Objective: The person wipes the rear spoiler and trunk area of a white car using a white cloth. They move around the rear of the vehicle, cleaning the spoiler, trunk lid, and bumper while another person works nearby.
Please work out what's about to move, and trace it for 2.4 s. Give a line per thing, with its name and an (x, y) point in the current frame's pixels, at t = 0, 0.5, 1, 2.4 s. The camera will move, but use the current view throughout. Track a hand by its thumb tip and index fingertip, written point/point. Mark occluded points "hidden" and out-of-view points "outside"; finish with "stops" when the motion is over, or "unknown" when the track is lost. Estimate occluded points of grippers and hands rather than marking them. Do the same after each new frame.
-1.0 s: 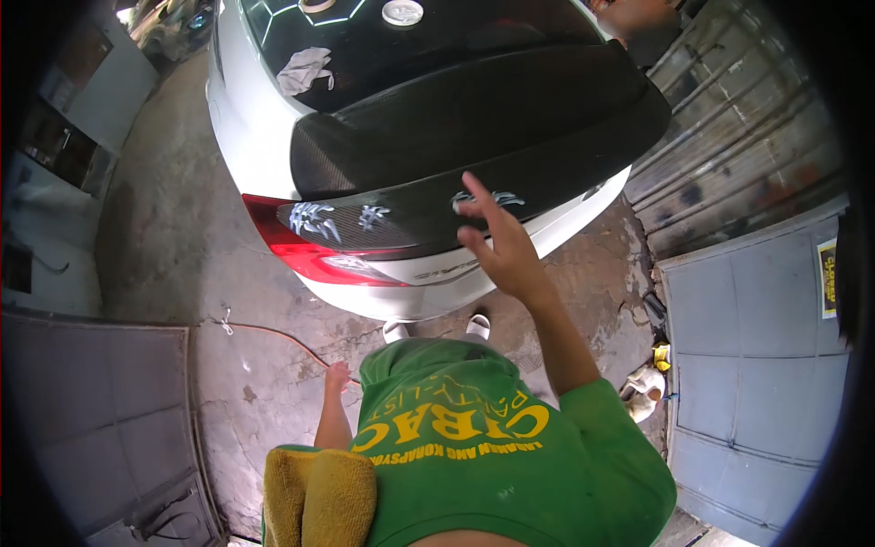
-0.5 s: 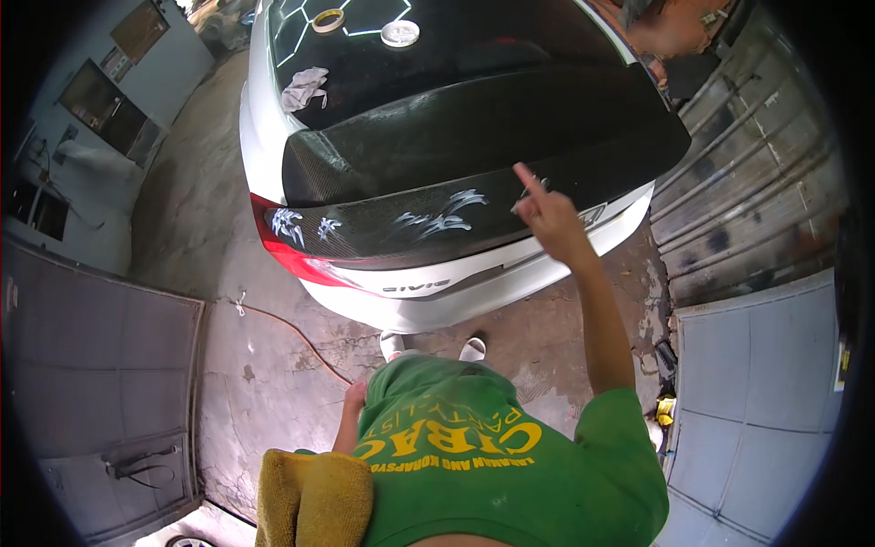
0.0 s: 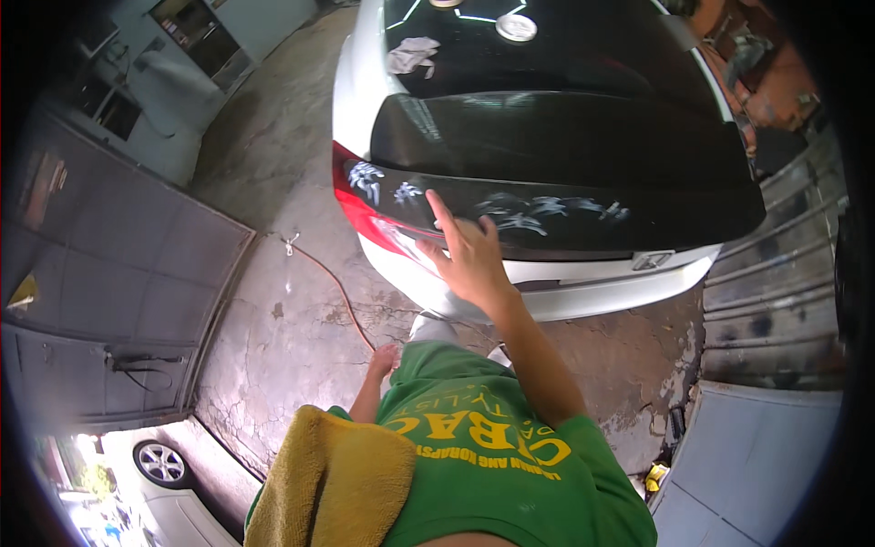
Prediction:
left hand: (396, 348)/(396, 347) (359, 330)/(360, 333) (340, 315)/(342, 312) (390, 505)/(397, 491)
right hand: (424, 239)/(444, 190) (337, 207)/(349, 164) (340, 241)/(345, 201) (616, 237)/(637, 209)

